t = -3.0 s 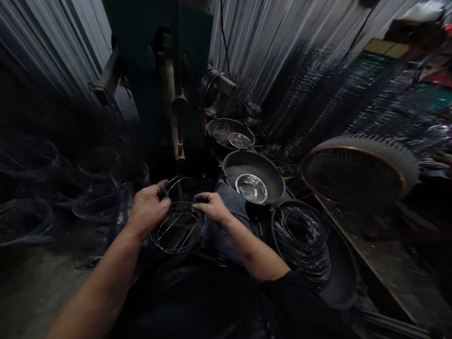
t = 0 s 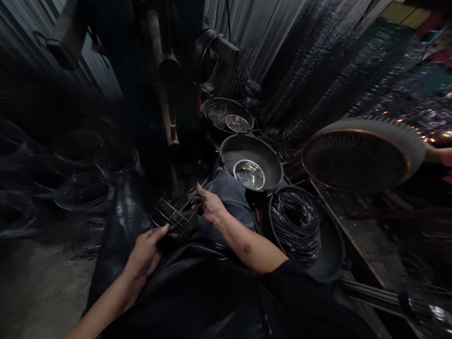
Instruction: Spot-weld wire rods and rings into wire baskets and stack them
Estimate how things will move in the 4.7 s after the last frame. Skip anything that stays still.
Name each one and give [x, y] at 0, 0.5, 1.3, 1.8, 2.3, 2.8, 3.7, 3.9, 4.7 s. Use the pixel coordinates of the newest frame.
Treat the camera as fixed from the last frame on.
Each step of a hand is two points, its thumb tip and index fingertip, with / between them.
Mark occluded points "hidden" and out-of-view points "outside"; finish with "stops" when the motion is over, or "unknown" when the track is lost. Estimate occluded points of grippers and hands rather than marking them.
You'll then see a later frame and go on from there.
round wire basket: [180, 212] [181, 216] [175, 222] [177, 221] [176, 219] [174, 220] [180, 209] [180, 203] [182, 199]
left hand: [170, 226]/[173, 229] [155, 222]/[167, 222] [158, 232]/[159, 243] [159, 233]/[160, 240] unknown
right hand: [196, 183]/[196, 195] [198, 199]/[199, 207] [194, 196]/[197, 205] [193, 198]/[196, 205] [187, 220]/[184, 202] [178, 229]/[175, 207] [187, 197]/[182, 184] [193, 172]/[185, 167] [185, 141]/[181, 143]

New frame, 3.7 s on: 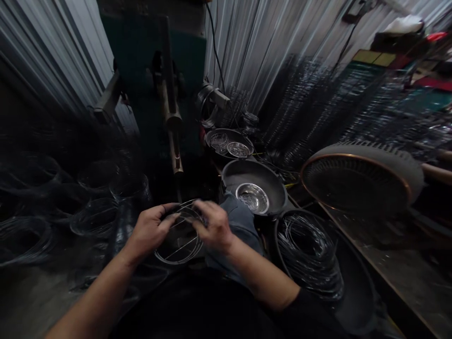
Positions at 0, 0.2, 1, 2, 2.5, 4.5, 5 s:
round wire basket: [179, 234] [179, 228] [183, 224] [184, 214] [184, 214] [183, 208] [184, 208]
left hand: [180, 215]/[180, 206] [177, 207]/[178, 198] [171, 173]/[176, 172] [166, 165]/[171, 165] [165, 165]/[169, 164] [160, 169]/[160, 169] [161, 168]/[161, 167]
right hand: [187, 221]/[182, 209] [192, 198]/[185, 194] [187, 170]/[184, 172] [181, 162]/[181, 164] [179, 162]/[179, 163] [189, 160]/[192, 160] [191, 161]/[195, 160]

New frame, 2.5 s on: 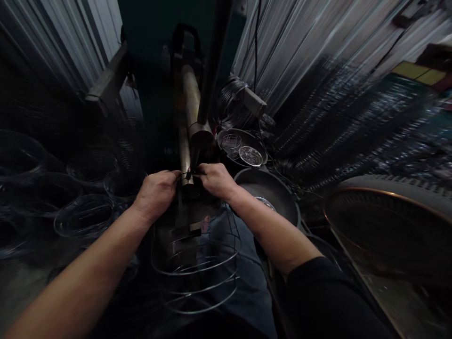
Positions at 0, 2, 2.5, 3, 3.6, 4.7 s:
round wire basket: [196, 247] [196, 243] [197, 242] [194, 242] [193, 238] [159, 239]
left hand: [177, 178]/[181, 175] [172, 187]/[170, 183] [174, 186]/[172, 181] [174, 185]/[171, 181] [146, 209]/[157, 208] [127, 242]/[128, 239]
right hand: [194, 175]/[194, 175] [210, 178]/[211, 175] [212, 180]/[215, 176] [212, 179]/[215, 178] [216, 205]/[216, 202] [255, 215]/[258, 216]

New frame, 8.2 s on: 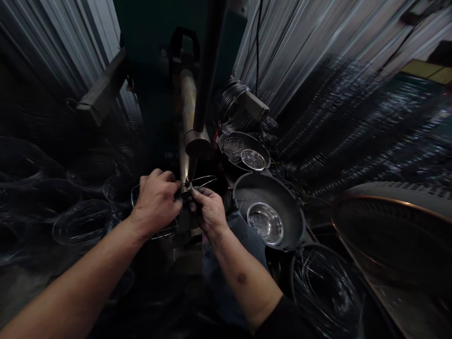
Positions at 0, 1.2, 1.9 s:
round wire basket: [173, 205] [170, 204] [168, 257]
left hand: [179, 195]/[181, 191] [177, 186]/[179, 182] [150, 231]/[150, 220]
right hand: [191, 190]/[191, 192] [177, 220]/[179, 216] [198, 284]/[197, 257]

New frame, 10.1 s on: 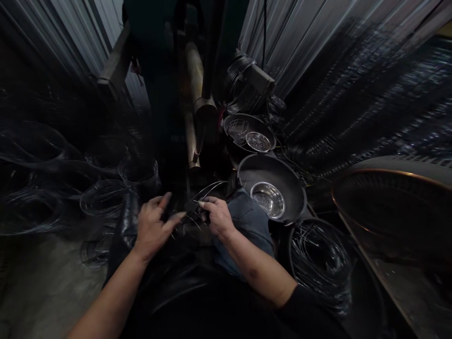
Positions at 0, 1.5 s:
round wire basket: [185, 215] [183, 174]
small bent wire piece: [196, 202] [198, 157]
left hand: [179, 212]/[169, 195] [191, 166]/[189, 163]
right hand: [200, 203]/[199, 205] [198, 160]/[199, 160]

